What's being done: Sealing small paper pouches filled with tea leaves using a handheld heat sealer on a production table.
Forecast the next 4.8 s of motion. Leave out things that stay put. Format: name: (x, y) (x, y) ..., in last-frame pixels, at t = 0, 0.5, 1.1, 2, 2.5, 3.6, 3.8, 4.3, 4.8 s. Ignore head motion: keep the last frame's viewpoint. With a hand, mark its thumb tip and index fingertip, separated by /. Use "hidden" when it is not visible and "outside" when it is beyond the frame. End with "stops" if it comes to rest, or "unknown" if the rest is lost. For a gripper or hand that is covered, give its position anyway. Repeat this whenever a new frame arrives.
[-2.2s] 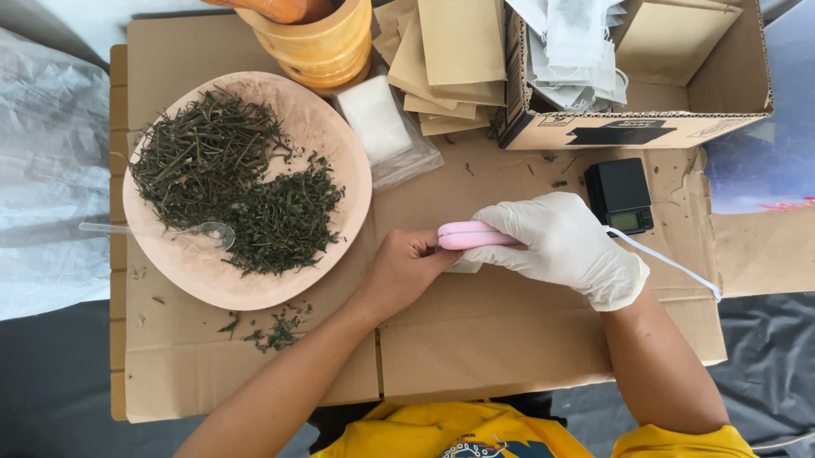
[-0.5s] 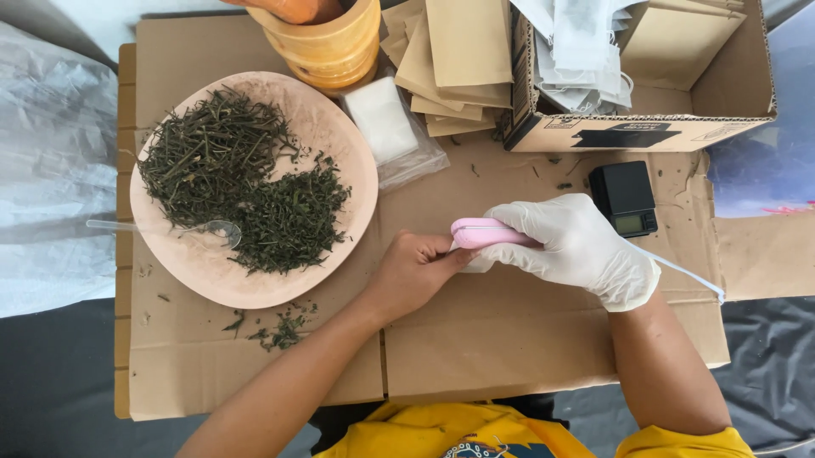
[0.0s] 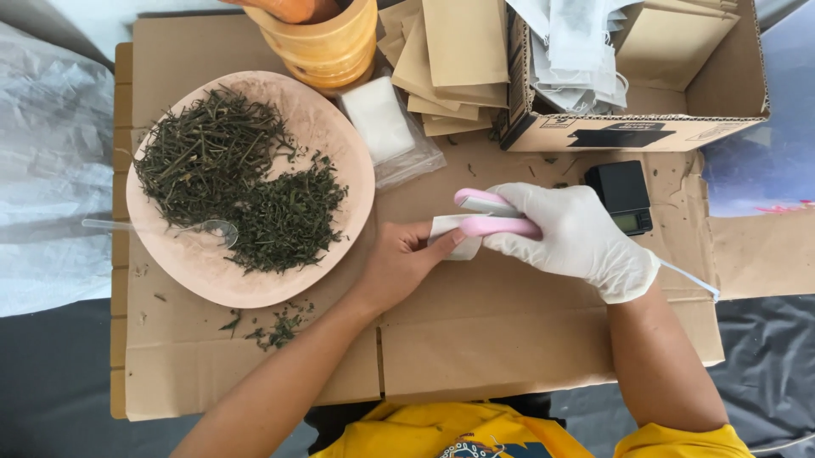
pink handheld heat sealer: (507, 218) (504, 230) (508, 223) (519, 217) (520, 214) (529, 204) (530, 200) (505, 230) (497, 234)
white filled tea bag: (453, 239) (458, 246) (462, 243) (461, 229) (457, 228) (454, 230) (458, 231) (469, 255) (467, 262)
left hand: (460, 235)/(464, 224) (466, 242)/(473, 225) (452, 226)/(450, 217) (443, 219)/(442, 216) (438, 219)/(438, 209) (452, 220)/(457, 212) (456, 223)/(461, 216) (461, 241)/(473, 240) (458, 241)/(461, 265)
right hand: (486, 244)/(487, 197) (486, 256)/(492, 228) (493, 247)/(499, 219) (501, 243)/(510, 216) (498, 237)/(508, 211) (491, 234)/(496, 188) (493, 229)/(495, 175) (488, 256)/(487, 214) (479, 259)/(486, 230)

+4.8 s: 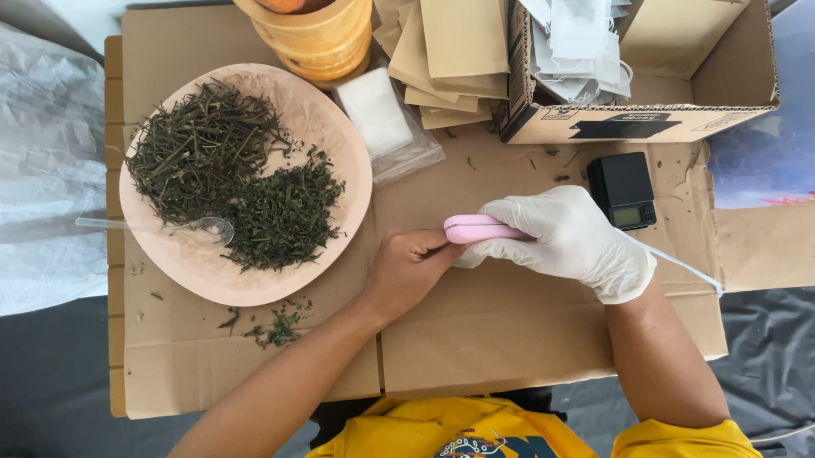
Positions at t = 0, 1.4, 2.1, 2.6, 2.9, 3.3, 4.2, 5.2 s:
pink handheld heat sealer: (497, 229) (490, 233) (491, 223) (510, 224) (515, 223) (518, 222) (517, 217) (527, 228)
white filled tea bag: (466, 257) (476, 260) (474, 251) (460, 242) (462, 237) (458, 228) (437, 224) (479, 222)
left hand: (457, 236)/(460, 260) (471, 252)/(479, 255) (470, 247)/(476, 249) (462, 233)/(467, 227) (458, 232)/(464, 214) (455, 220)/(456, 216) (414, 205)/(413, 196) (442, 218)/(444, 197)
right hand: (479, 254)/(485, 225) (478, 241)/(463, 248) (482, 234)/(468, 226) (491, 247)/(488, 216) (489, 247)/(490, 215) (496, 246)/(500, 214) (481, 246)/(479, 172) (497, 202)/(498, 185)

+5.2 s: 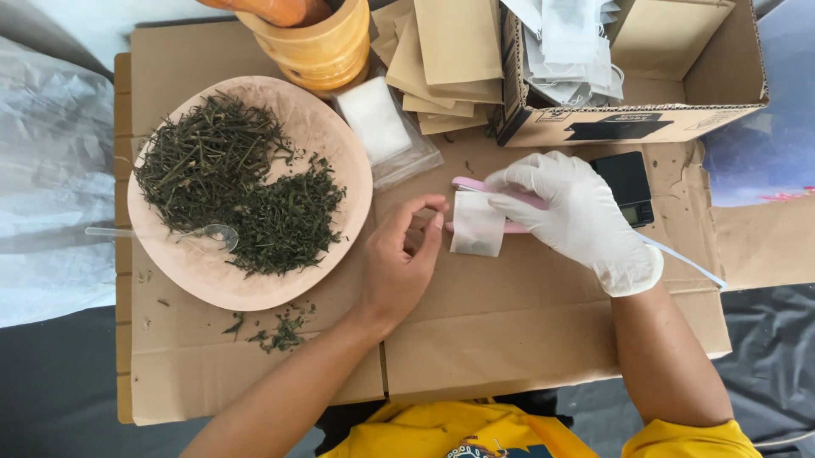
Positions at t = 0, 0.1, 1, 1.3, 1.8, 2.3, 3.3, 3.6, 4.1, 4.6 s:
brown kraft paper pouch: (460, 36) (460, 36) (450, 28) (458, 10) (461, 231) (504, 187) (546, 136) (517, 190) (463, 215) (453, 229)
brown kraft paper pouch: hidden hidden hidden hidden hidden (448, 224) (435, 55) stops
left hand: (440, 220)/(442, 199) (438, 219)/(441, 200) (424, 216)/(425, 230) (421, 219)/(425, 222) (497, 249)/(441, 184) (502, 246)/(435, 166) (460, 153)/(430, 55) (540, 235)/(519, 150) (485, 238)/(459, 175) (497, 264)/(450, 178)
right hand: (494, 204)/(495, 187) (496, 198)/(495, 183) (501, 91)/(478, 92) (504, 79)/(483, 97) (479, 221)/(472, 223) (563, 184)/(570, 184) (583, 165)/(586, 168) (529, 196)/(534, 203) (495, 199)/(487, 199) (488, 209)/(474, 199)

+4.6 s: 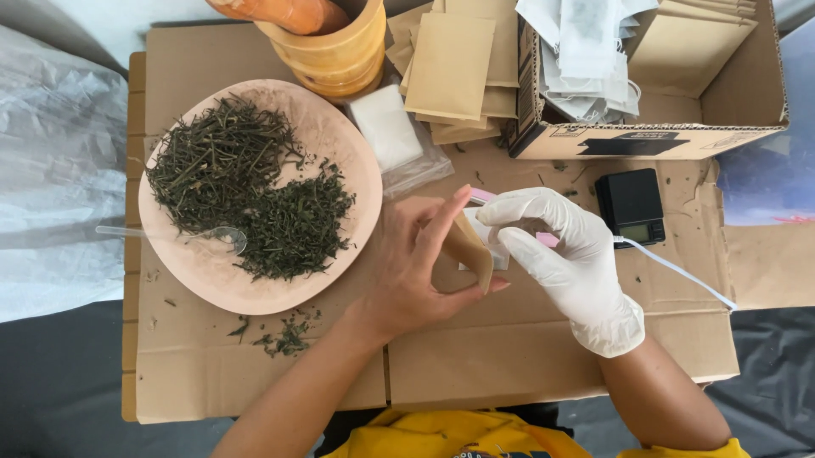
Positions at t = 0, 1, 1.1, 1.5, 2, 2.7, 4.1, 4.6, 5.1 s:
brown kraft paper pouch: (466, 249) (470, 254) (469, 254) (469, 252) (461, 250) (431, 241) (458, 258) stops
left hand: (506, 281)/(464, 195) (513, 301)/(472, 203) (512, 297)/(467, 201) (512, 299)/(463, 198) (500, 286)/(451, 192) (463, 273)/(389, 162) (490, 297)/(460, 192) (476, 292)/(454, 190) (487, 288)/(452, 189)
right hand: (502, 229)/(488, 218) (486, 254)/(468, 248) (480, 252)/(468, 254) (481, 252)/(468, 252) (498, 242)/(478, 228) (447, 281)/(464, 240) (481, 271)/(477, 262) stops

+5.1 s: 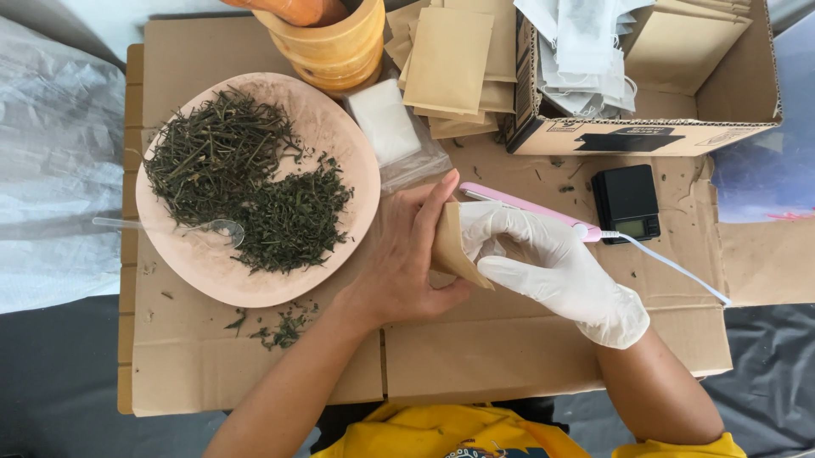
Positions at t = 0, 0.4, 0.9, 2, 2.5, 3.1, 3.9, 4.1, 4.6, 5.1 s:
brown kraft paper pouch: (453, 246) (451, 242) (452, 235) (458, 222) (476, 244) (486, 236) (491, 214) (487, 211) (453, 210) (473, 225)
left hand: (485, 280)/(450, 180) (477, 276)/(447, 178) (467, 260)/(443, 172) (459, 243)/(447, 172) (459, 237)/(493, 206) (461, 222)/(473, 189) (462, 226)/(447, 171) (467, 233)/(451, 164) (466, 241)/(440, 159) (487, 245)/(478, 180)
right hand: (483, 261)/(471, 251) (485, 259)/(473, 240) (486, 223)/(478, 221) (495, 229)/(493, 231) (475, 253)/(467, 243) (482, 247)/(472, 207) (512, 221)/(493, 176) (512, 215)/(493, 180) (533, 209)/(511, 188) (485, 253)/(500, 299)

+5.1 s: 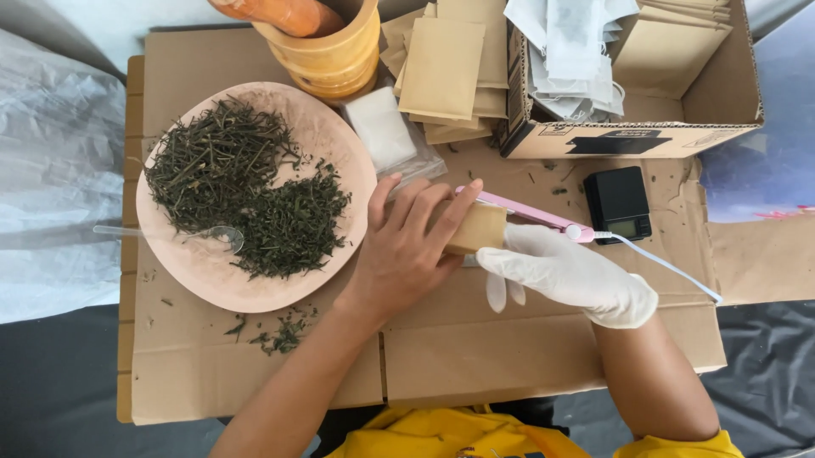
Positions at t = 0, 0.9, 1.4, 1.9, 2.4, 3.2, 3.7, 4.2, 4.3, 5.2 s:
white filled tea bag: (472, 260) (472, 260) (482, 250) (484, 258) (516, 204) (489, 198) (490, 203) (490, 207) (492, 207) (479, 210)
brown kraft paper pouch: (469, 228) (424, 216) (429, 217) (430, 216) (433, 219) (436, 215) (444, 217) stops
left hand: (483, 247)/(472, 184) (445, 224)/(419, 165) (448, 226)/(425, 166) (451, 224)/(426, 165) (459, 231)/(425, 176) (462, 223)/(421, 168) (474, 224)/(430, 169) (467, 221)/(435, 172) (471, 227)/(441, 173) (463, 219)/(439, 171)
right hand: (480, 254)/(497, 300) (499, 201)/(497, 187) (472, 233)/(462, 199) (475, 233)/(471, 207) (547, 179)/(542, 180) (529, 185)/(518, 182) (514, 191)/(505, 192) (472, 212)/(494, 159) (473, 206)/(493, 153) (487, 212)/(476, 208)

